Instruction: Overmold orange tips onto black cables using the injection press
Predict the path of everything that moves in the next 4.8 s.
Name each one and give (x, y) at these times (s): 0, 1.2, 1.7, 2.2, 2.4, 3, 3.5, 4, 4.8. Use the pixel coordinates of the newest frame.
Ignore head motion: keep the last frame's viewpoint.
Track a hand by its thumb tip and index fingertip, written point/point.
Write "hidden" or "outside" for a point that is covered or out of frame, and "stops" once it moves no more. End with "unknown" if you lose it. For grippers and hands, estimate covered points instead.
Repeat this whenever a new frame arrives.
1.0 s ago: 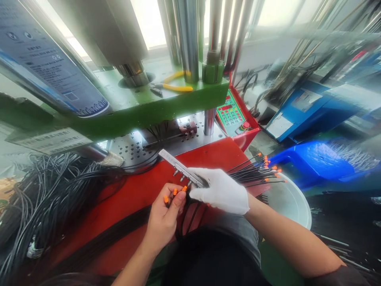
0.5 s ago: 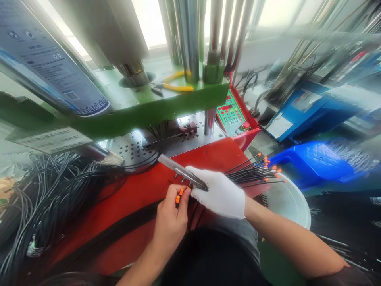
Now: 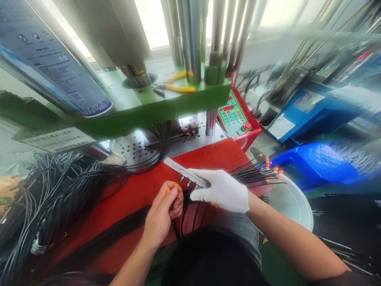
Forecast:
metal fixture bar with pins: (186, 173) (191, 172) (198, 164) (191, 172) (190, 175) (195, 170) (192, 171) (192, 174) (195, 174)
bunch of orange-tipped black cables: (185, 212) (194, 211) (190, 208) (191, 213) (196, 214) (191, 210) (188, 209) (190, 208) (192, 196)
left hand: (177, 188)/(180, 193) (190, 192)/(189, 190) (186, 192)/(183, 196) (188, 192)/(185, 196) (191, 192)/(189, 196) (175, 183)/(179, 195) (181, 190)/(177, 195) (180, 190)/(185, 193) unknown
right hand: (193, 197)/(186, 174) (197, 192)/(192, 167) (200, 189)/(194, 163) (196, 196)/(188, 171) (197, 194)/(191, 169) (201, 193)/(191, 170) (198, 195)/(187, 171) (199, 197)/(187, 173) (201, 181)/(201, 183)

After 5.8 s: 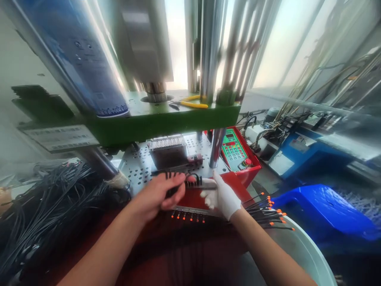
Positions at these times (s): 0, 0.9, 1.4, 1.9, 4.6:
metal fixture bar with pins: (189, 184) (186, 206) (185, 205) (194, 205) (214, 193)
bunch of black cables with black molded ends: (182, 191) (199, 234) (198, 237) (203, 239) (42, 207)
black plastic runner: (179, 172) (193, 202) (270, 252) (270, 252) hidden
left hand: (186, 175)/(194, 183) (170, 200)/(183, 195) (171, 199)/(183, 196) (178, 199)/(192, 196) (1, 185)/(0, 185)
right hand: (213, 172)/(201, 185) (216, 197)/(220, 215) unknown

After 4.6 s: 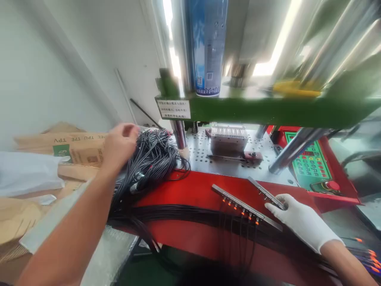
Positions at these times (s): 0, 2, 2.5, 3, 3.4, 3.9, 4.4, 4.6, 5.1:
metal fixture bar with pins: (246, 208) hidden hidden (228, 133) (226, 133) stops
metal fixture bar with pins: (269, 196) (260, 188) (260, 188) (260, 188) (260, 188) hidden hidden hidden hidden
bunch of orange-tipped black cables: (238, 230) hidden (229, 159) (230, 157) (228, 156) (227, 166) stops
bunch of black cables with black molded ends: (149, 149) (157, 143) (157, 143) (157, 143) (157, 143) hidden hidden hidden hidden

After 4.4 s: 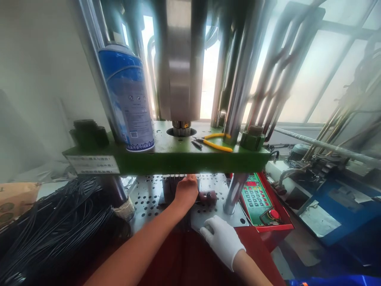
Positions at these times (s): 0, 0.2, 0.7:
left hand: (190, 183)/(192, 182) (191, 187)/(194, 182) (183, 185)/(184, 178)

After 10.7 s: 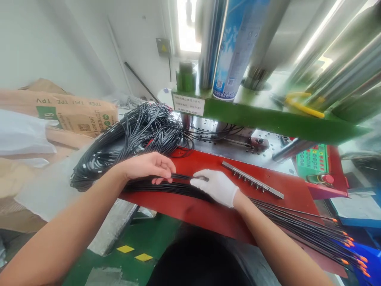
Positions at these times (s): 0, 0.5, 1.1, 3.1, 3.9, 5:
metal fixture bar with pins: (252, 180) (252, 180) (252, 180) (257, 170) (245, 166) (257, 149)
bunch of orange-tipped black cables: (183, 176) (182, 173) (181, 173) (252, 194) (240, 193) (233, 177)
left hand: (172, 175)/(173, 176) (174, 169)/(178, 169) (168, 183)/(171, 176) unknown
right hand: (193, 182)/(193, 178) (194, 179)/(193, 179) (194, 180)/(196, 181) (263, 169)/(257, 168) (256, 165)/(240, 159) (263, 157)/(254, 158)

